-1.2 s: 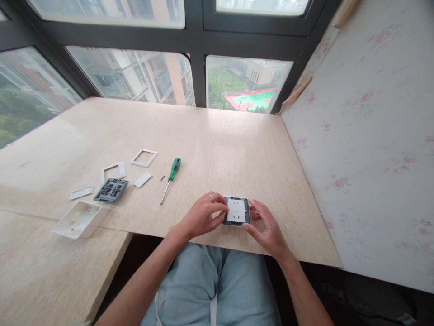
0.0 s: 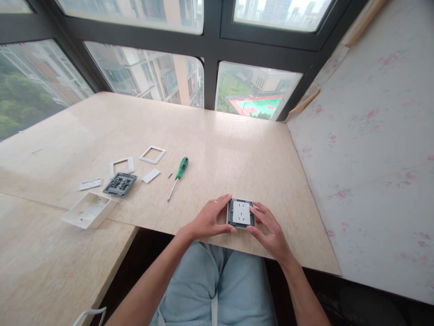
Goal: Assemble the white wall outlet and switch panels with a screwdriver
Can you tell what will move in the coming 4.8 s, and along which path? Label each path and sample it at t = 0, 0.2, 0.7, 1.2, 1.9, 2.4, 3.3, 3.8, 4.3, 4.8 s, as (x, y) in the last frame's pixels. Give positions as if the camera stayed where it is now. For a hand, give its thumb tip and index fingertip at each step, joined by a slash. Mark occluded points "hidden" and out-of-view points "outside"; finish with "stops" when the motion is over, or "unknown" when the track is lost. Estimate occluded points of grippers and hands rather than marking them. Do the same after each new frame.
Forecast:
green-handled screwdriver: (179, 176) (179, 176) (179, 176) (179, 176) (179, 176) (181, 176) (210, 175) (242, 195) (255, 208) (283, 220)
left hand: (237, 233)/(233, 195) (238, 233)/(234, 195) (237, 234)/(234, 196) (238, 231)/(234, 197) (238, 230)/(236, 200) (237, 228)/(236, 214) (238, 230)/(236, 200) (237, 228)/(237, 199) (236, 227)/(235, 199) (236, 226)/(233, 197)
right hand: (249, 226)/(250, 208) (249, 227)/(249, 209) (249, 227)/(249, 210) (250, 227)/(249, 210) (246, 196)/(245, 186) (179, 170)/(184, 169) (209, 174)/(215, 167) (247, 198)/(250, 183) (264, 216)/(268, 196) (291, 218)/(289, 206)

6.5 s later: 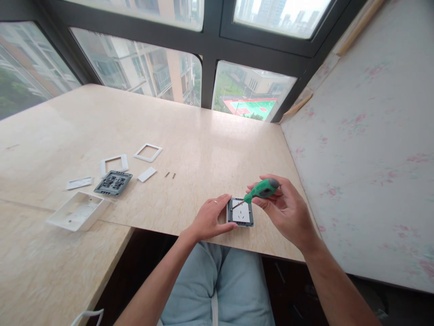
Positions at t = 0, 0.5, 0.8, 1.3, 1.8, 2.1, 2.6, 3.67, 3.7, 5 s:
right hand: (254, 199)/(260, 180) (250, 200)/(254, 180) (249, 200)/(252, 180) (250, 199)/(254, 180) (250, 201)/(254, 176) (251, 201)/(246, 173) (257, 191)/(245, 176) (237, 191)/(259, 192) (237, 191)/(257, 192) (252, 199)/(246, 192)

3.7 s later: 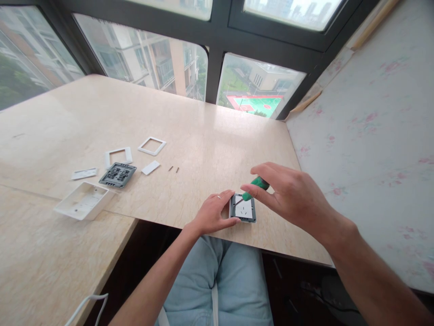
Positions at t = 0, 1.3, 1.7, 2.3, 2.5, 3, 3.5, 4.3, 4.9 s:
right hand: (243, 186)/(263, 188) (257, 195)/(251, 187) (247, 188)/(258, 186) (245, 184)/(256, 174) (255, 193)/(250, 171) (245, 192)/(248, 169) (251, 194)/(249, 180) (254, 196)/(249, 178) (259, 197)/(251, 177)

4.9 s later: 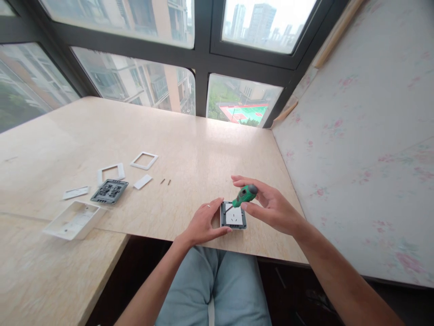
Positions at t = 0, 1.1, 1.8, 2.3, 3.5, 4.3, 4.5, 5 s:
left hand: (230, 230)/(225, 199) (239, 200)/(234, 195) (239, 221)/(231, 191) (234, 229)/(228, 199) stops
right hand: (241, 204)/(234, 185) (228, 200)/(232, 179) (231, 194)/(240, 191) (229, 197)/(235, 192) (229, 191)/(247, 196) (238, 198)/(234, 174) (230, 204)/(232, 181) (244, 192)/(235, 177)

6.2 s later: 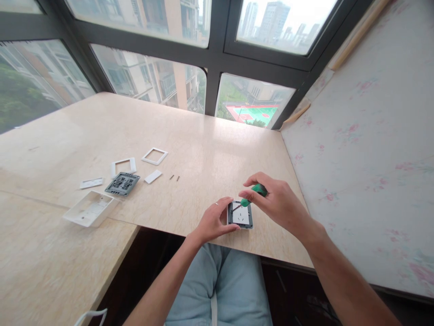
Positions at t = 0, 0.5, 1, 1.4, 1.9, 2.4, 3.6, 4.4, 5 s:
green-handled screwdriver: (249, 197) (249, 200) (250, 196) (249, 197) (283, 205) (282, 206) (258, 185) (260, 190) (262, 194)
left hand: (240, 228)/(235, 199) (240, 229)/(235, 198) (241, 233)/(234, 197) (240, 231)/(233, 196) (239, 232)/(228, 196) (236, 224)/(227, 199) (268, 191)/(260, 184) (269, 195)/(262, 187) (267, 199)/(265, 191)
right hand: (239, 189)/(249, 191) (248, 201)/(244, 195) (244, 196)/(246, 182) (241, 192)/(252, 192) (272, 183)/(277, 181) (280, 189)/(284, 187) (242, 230)/(248, 199) stops

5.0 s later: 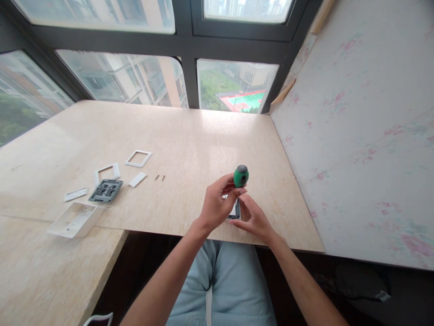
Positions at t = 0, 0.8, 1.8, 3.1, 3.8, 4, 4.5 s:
green-handled screwdriver: (240, 183) (238, 184) (241, 195) (245, 196) (242, 185) (247, 192) (240, 180)
left hand: (245, 188)/(243, 180) (245, 185)/(240, 181) (237, 177)/(254, 186) (270, 209)/(261, 194) (262, 186)/(247, 178) (259, 185)/(260, 187) (261, 178)/(249, 175)

